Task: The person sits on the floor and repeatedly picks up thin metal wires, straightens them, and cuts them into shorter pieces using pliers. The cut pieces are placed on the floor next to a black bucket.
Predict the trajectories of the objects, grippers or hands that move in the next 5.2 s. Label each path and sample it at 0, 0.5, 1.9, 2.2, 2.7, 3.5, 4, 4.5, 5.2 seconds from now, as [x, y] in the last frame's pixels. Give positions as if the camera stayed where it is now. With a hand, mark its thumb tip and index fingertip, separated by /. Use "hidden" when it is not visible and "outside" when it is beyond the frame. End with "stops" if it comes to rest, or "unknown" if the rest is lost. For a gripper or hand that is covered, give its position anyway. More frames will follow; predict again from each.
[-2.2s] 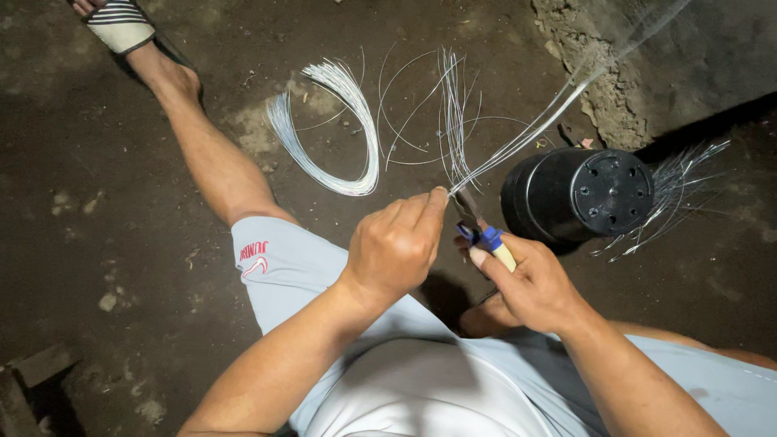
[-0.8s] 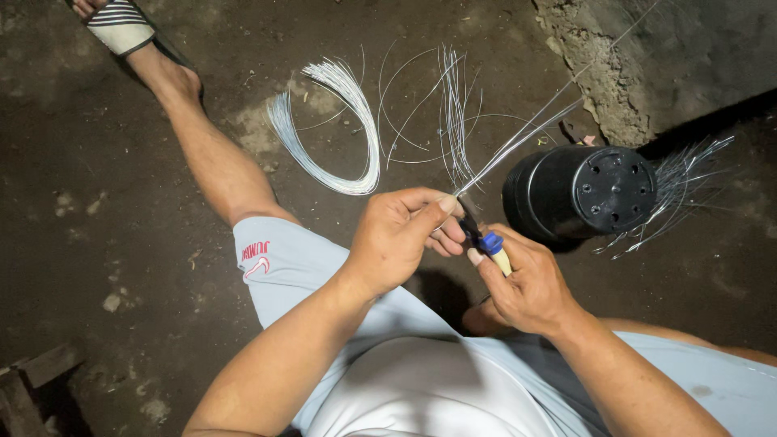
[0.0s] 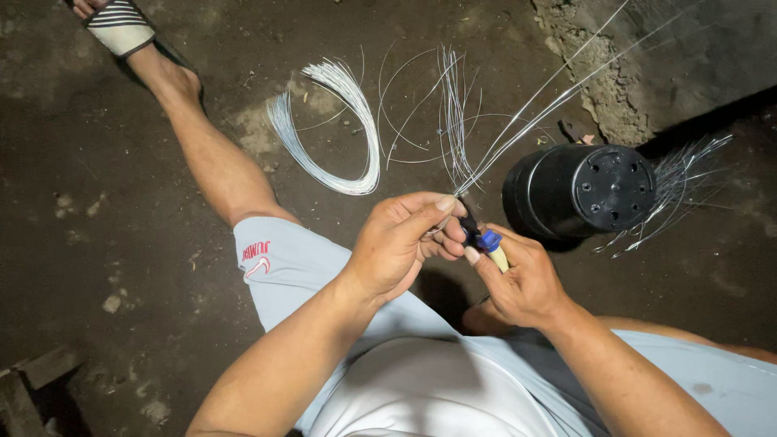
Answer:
blue and cream handled pliers: [486, 238] [485, 240] [623, 182] stops
twisted bunch of thin wires: [512, 134] [503, 141] [560, 181] [665, 181] hidden hidden hidden hidden hidden
left hand: [440, 203]/[460, 213] [440, 203]/[458, 213] [484, 235]/[490, 225] [500, 257]/[499, 229] [496, 273]/[545, 190] [395, 289]/[413, 232] [371, 161]/[368, 160] [366, 185]/[363, 177] [374, 178]/[372, 175]
right hand: [471, 254]/[474, 247] [475, 252]/[474, 245] [512, 207]/[501, 207] [633, 194]/[614, 197] [727, 202]/[741, 221] [533, 176]/[540, 166] [474, 205]/[476, 201] [446, 209]/[446, 209] [425, 212]/[424, 211]

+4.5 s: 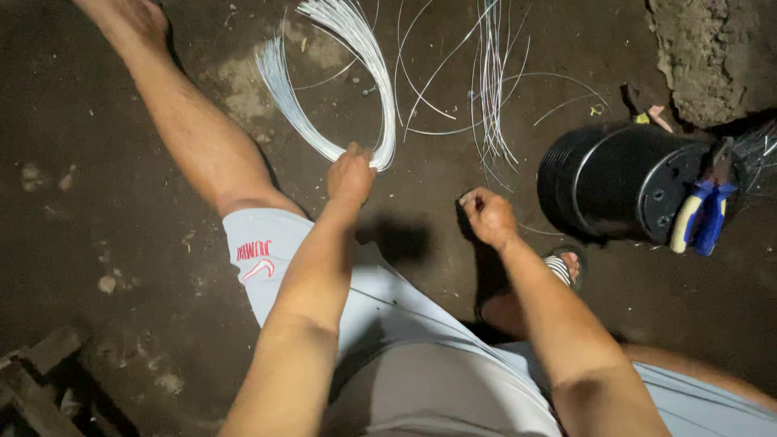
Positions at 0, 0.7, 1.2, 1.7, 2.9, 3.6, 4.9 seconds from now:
long thin metal wire: hidden hidden [460, 143] [493, 209] [487, 246] [455, 233] [467, 298]
left hand: [374, 169]/[369, 160] [384, 173]/[382, 170] [406, 230]/[403, 209] [317, 126]/[336, 107] [476, 264]/[474, 248] [430, 210]/[443, 197] [254, 203]/[275, 207]
right hand: [466, 200]/[466, 199] [442, 209]/[441, 206] [459, 164]/[451, 150] [506, 209]/[504, 188] [499, 245]/[524, 218] [470, 254]/[487, 215] [564, 326]/[575, 326]

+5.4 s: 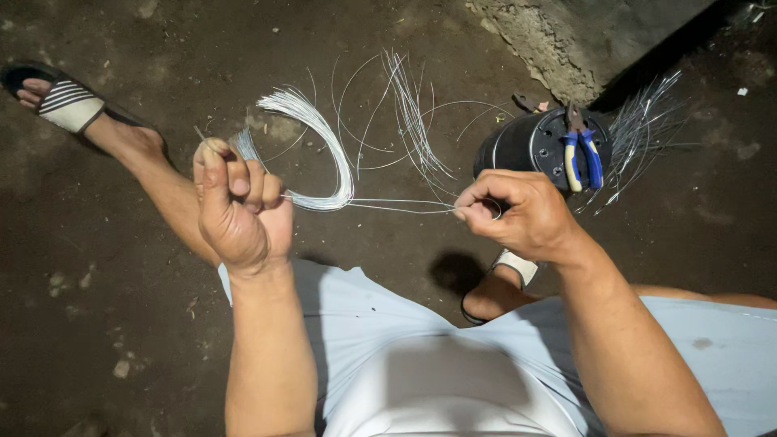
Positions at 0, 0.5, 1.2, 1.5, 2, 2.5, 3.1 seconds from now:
long thin metal wire: [382, 204] [416, 192] [408, 207] [410, 209] [418, 211] [420, 208] [431, 232]
left hand: [203, 162]/[221, 166] [396, 200]/[380, 183] [426, 205]/[429, 203] [423, 207]/[425, 205] [422, 217]/[417, 219] [426, 228]/[423, 238] [435, 246]/[430, 247]
right hand: [464, 213]/[464, 209] [447, 196]/[447, 201] [441, 211]/[434, 213] [443, 212]/[437, 217] [436, 218]/[436, 223] [454, 238]/[443, 221] [457, 245]/[452, 252]

